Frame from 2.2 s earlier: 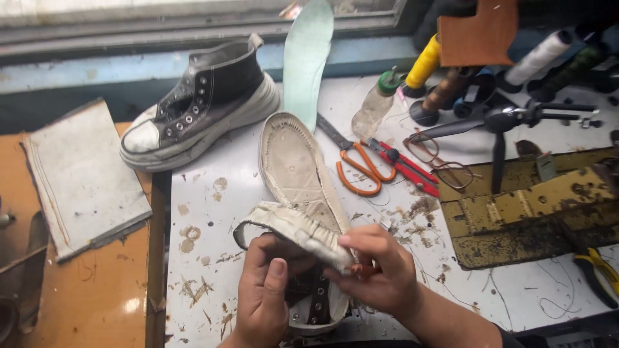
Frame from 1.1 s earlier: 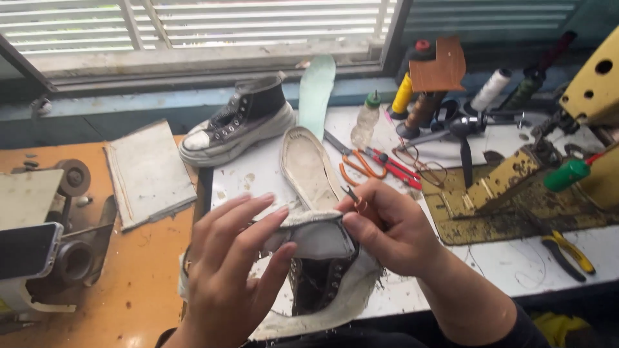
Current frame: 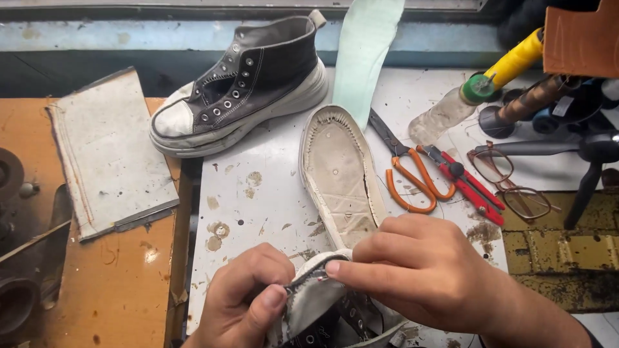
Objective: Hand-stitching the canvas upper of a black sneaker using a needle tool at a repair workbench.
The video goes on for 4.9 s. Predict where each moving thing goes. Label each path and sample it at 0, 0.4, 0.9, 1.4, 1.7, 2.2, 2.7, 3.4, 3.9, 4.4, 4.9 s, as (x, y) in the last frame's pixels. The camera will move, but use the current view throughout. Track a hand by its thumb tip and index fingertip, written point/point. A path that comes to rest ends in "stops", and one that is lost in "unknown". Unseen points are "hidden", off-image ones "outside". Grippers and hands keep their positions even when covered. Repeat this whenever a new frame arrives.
black and white canvas sneaker upper: (327, 304) (325, 305) (325, 310) (325, 313) (322, 314) (315, 312) (311, 302) (323, 297) (316, 297) (360, 333) (368, 308)
small orange-handled needle tool: hidden hidden (373, 278) (370, 282) (364, 285) (358, 293) (351, 300) (346, 308) (343, 313) outside (434, 294)
left hand: (277, 290)/(287, 293) (277, 295)/(291, 299) (282, 303)/(286, 306) (286, 305)/(287, 307) (290, 311)/(285, 307) (287, 330)/(282, 310) (275, 335)/(300, 314) (300, 316)/(288, 288) (283, 305)/(289, 298) outside (343, 318)/(334, 320)
right hand: (363, 281)/(331, 267) (362, 285)/(342, 277) (367, 294)/(344, 285) (365, 302)/(343, 288) (355, 295)/(337, 288) (348, 300)/(329, 285) (334, 312)/(328, 310) (390, 288)/(371, 272) (308, 322)/(317, 277) outside (394, 299)/(400, 286)

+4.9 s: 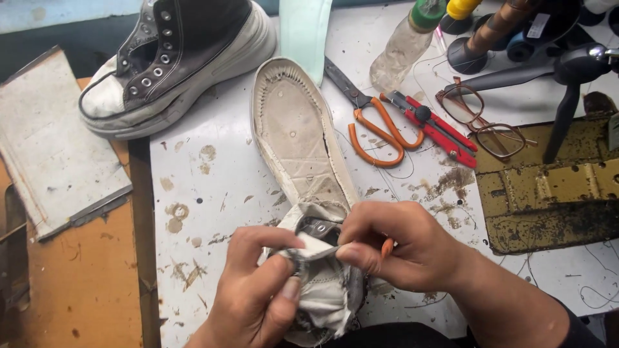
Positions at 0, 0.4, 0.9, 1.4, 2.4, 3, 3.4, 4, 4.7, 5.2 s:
black and white canvas sneaker upper: (319, 271) (314, 253) (310, 258) (309, 257) (315, 260) (318, 254) stops
small orange-handled needle tool: (387, 247) (363, 272) (336, 299) (337, 308) (395, 261) (387, 239) (398, 233) (398, 252) (394, 254) (387, 241)
left hand: (288, 284)/(288, 286) (294, 276)/(277, 290) (297, 274)/(285, 301) (291, 265)/(289, 306) (304, 281)/(296, 308) (283, 281)/(274, 296) (260, 271)/(275, 266) (263, 277)/(267, 270) (281, 279)/(277, 264) (280, 281)/(275, 272)
right hand: (345, 258)/(352, 244) (344, 326)/(325, 309) (337, 307)/(340, 298) (357, 315)/(350, 314) (359, 271)/(355, 247) (364, 257)/(368, 263) (379, 251)/(363, 255) (376, 266)/(360, 267) (372, 271)/(356, 269) (357, 254)/(366, 246)

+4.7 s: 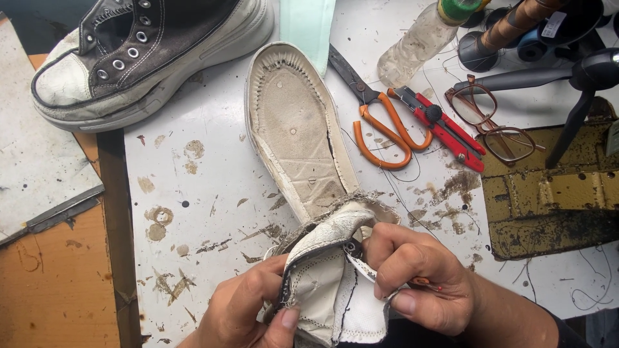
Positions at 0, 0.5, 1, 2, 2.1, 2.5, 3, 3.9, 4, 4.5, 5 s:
black and white canvas sneaker upper: (331, 276) (330, 275) (334, 279) hidden hidden hidden hidden hidden hidden outside outside
small orange-handled needle tool: (423, 282) (410, 263) (409, 268) hidden hidden hidden outside outside outside outside hidden
left hand: (292, 309)/(286, 290) (290, 311)/(283, 298) (314, 324)/(277, 290) unknown
right hand: (399, 302)/(379, 297) (376, 277)/(386, 269) (386, 280)/(374, 265) unknown

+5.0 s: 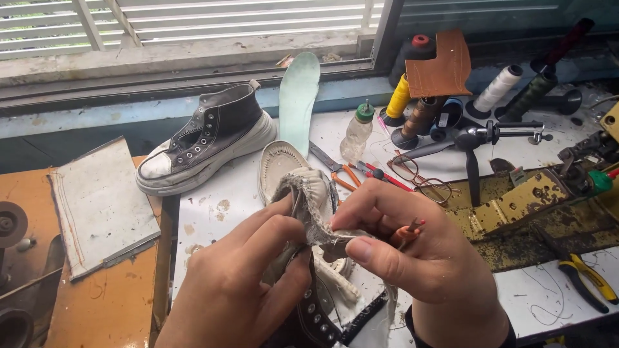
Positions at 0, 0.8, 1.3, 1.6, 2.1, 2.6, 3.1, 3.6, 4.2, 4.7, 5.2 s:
black and white canvas sneaker upper: (319, 256) (311, 240) (315, 242) (329, 272) (328, 266) (338, 275) (343, 279) (324, 261) (330, 278) (331, 267) (322, 232)
small orange-handled needle tool: (407, 232) (383, 229) (392, 213) (393, 212) (395, 208) (390, 201) (398, 191) (394, 216) (389, 252) (418, 234) (405, 184)
left hand: (299, 255)/(299, 247) (314, 253)/(290, 204) (320, 245)/(300, 218) (313, 261)/(303, 247) (291, 242)/(297, 222) (304, 260)/(307, 253) (312, 279)/(311, 280) (318, 265)/(309, 266) (318, 287)/(309, 281) (308, 269)/(300, 273) (309, 242)/(306, 239)
right hand: (355, 248)/(340, 232) (359, 278)/(322, 223) (359, 215)/(333, 220) (369, 233)/(330, 235) (368, 224)/(321, 226) (363, 215)/(322, 227) (363, 210)/(342, 201) (349, 220)/(344, 193) (338, 247)/(338, 243) (369, 239)/(352, 217) (354, 193)/(358, 186)

